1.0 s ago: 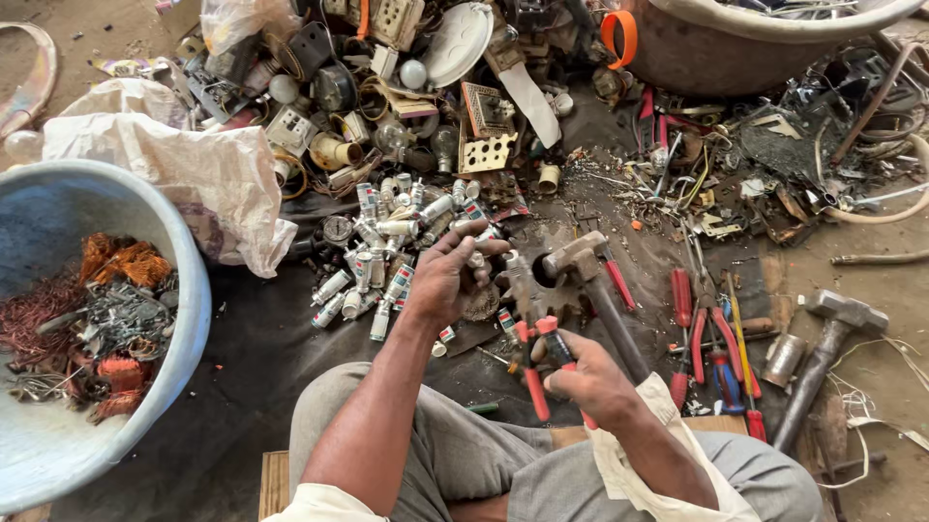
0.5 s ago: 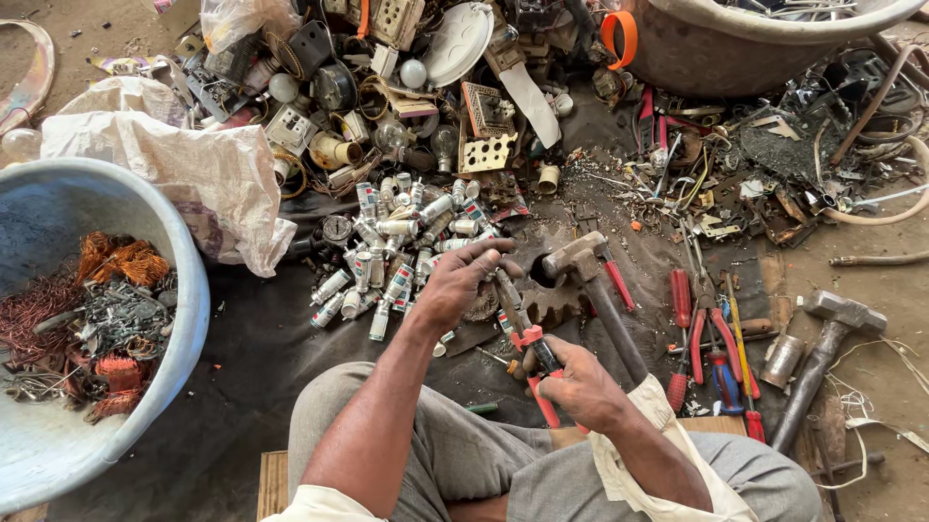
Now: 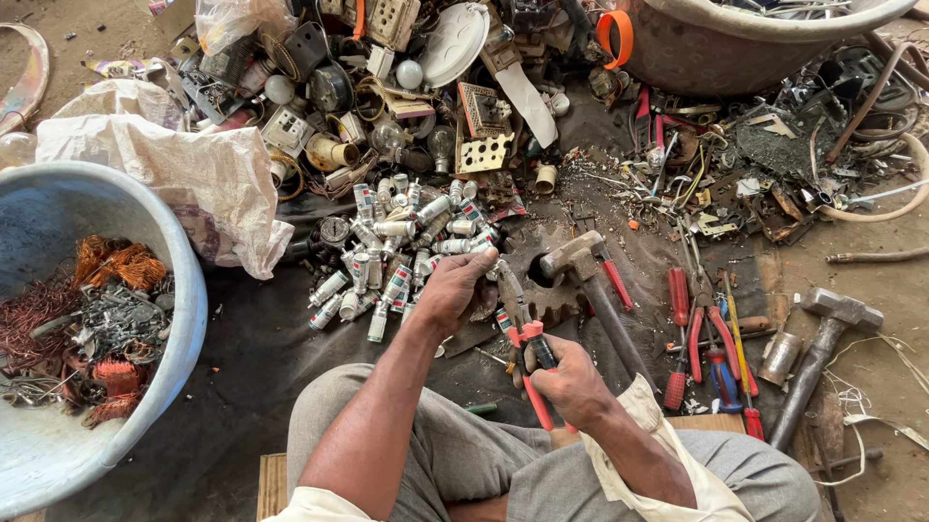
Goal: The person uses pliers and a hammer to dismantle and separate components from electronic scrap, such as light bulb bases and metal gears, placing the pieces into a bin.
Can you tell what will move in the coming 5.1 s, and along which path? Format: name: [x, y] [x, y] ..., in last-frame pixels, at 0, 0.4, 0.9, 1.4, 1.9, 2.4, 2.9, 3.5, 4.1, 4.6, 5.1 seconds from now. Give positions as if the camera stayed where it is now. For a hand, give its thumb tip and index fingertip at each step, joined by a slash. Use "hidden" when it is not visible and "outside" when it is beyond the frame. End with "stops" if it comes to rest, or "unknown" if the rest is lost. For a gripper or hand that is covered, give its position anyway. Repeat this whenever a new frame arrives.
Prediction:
red-handled combination pliers: [525, 334] [584, 314] [481, 372] [489, 360] stops
screwdriver with orange and dark handle: [509, 367] [509, 367] [509, 367] [509, 367] [517, 369] [542, 319] [541, 312] [521, 301] [528, 308] [534, 308] [520, 307]
small white cylindrical lamp starter: [488, 268] [458, 253] [456, 228] [456, 225] [458, 238] [487, 257] [494, 260] [487, 261] [491, 256] [490, 263] [471, 251]
left hand: [491, 252]/[500, 271] [463, 237]/[473, 234] [456, 232]/[459, 221] [459, 227]/[465, 230] [457, 232]/[464, 224] [480, 243]/[493, 242] [488, 251]/[500, 247] [474, 259]/[484, 251] [483, 251]/[495, 245] [486, 257]/[498, 253] [464, 249]/[474, 245]
right hand: [539, 378]/[522, 359] [569, 361]/[573, 346] [511, 395]/[502, 382] [542, 325]/[543, 303] [524, 365]/[532, 356] [543, 334]/[543, 304] [534, 328]/[538, 300] [509, 315]/[515, 284] [520, 323]/[531, 294] [543, 325]/[529, 314] [518, 325]/[522, 296]

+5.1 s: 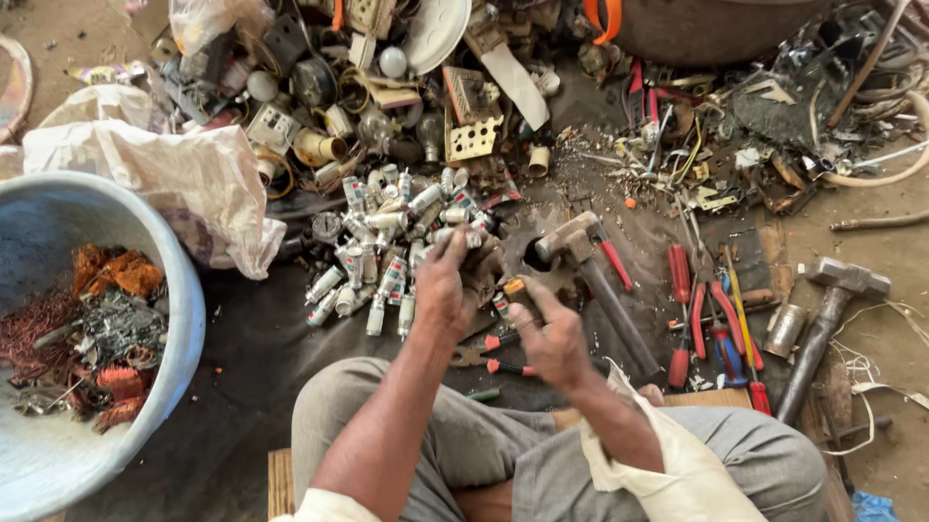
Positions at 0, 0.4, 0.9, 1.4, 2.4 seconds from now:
screwdriver with orange and dark handle: [514, 290] [475, 339] [490, 336] stops
small white cylindrical lamp starter: [463, 236] [450, 213] [459, 201] [463, 223] hidden
red-handled screwdriver with yellow shaft: [746, 336] [746, 336] [746, 336] [766, 308] [805, 278]
left hand: [455, 235]/[466, 230] [439, 217]/[458, 221] [453, 205]/[464, 223] [456, 214]/[463, 208] [427, 197]/[429, 193]
right hand: [514, 309]/[518, 279] [485, 362]/[484, 333] [722, 266]/[734, 269] [750, 334]/[754, 326] [699, 298]/[702, 277]

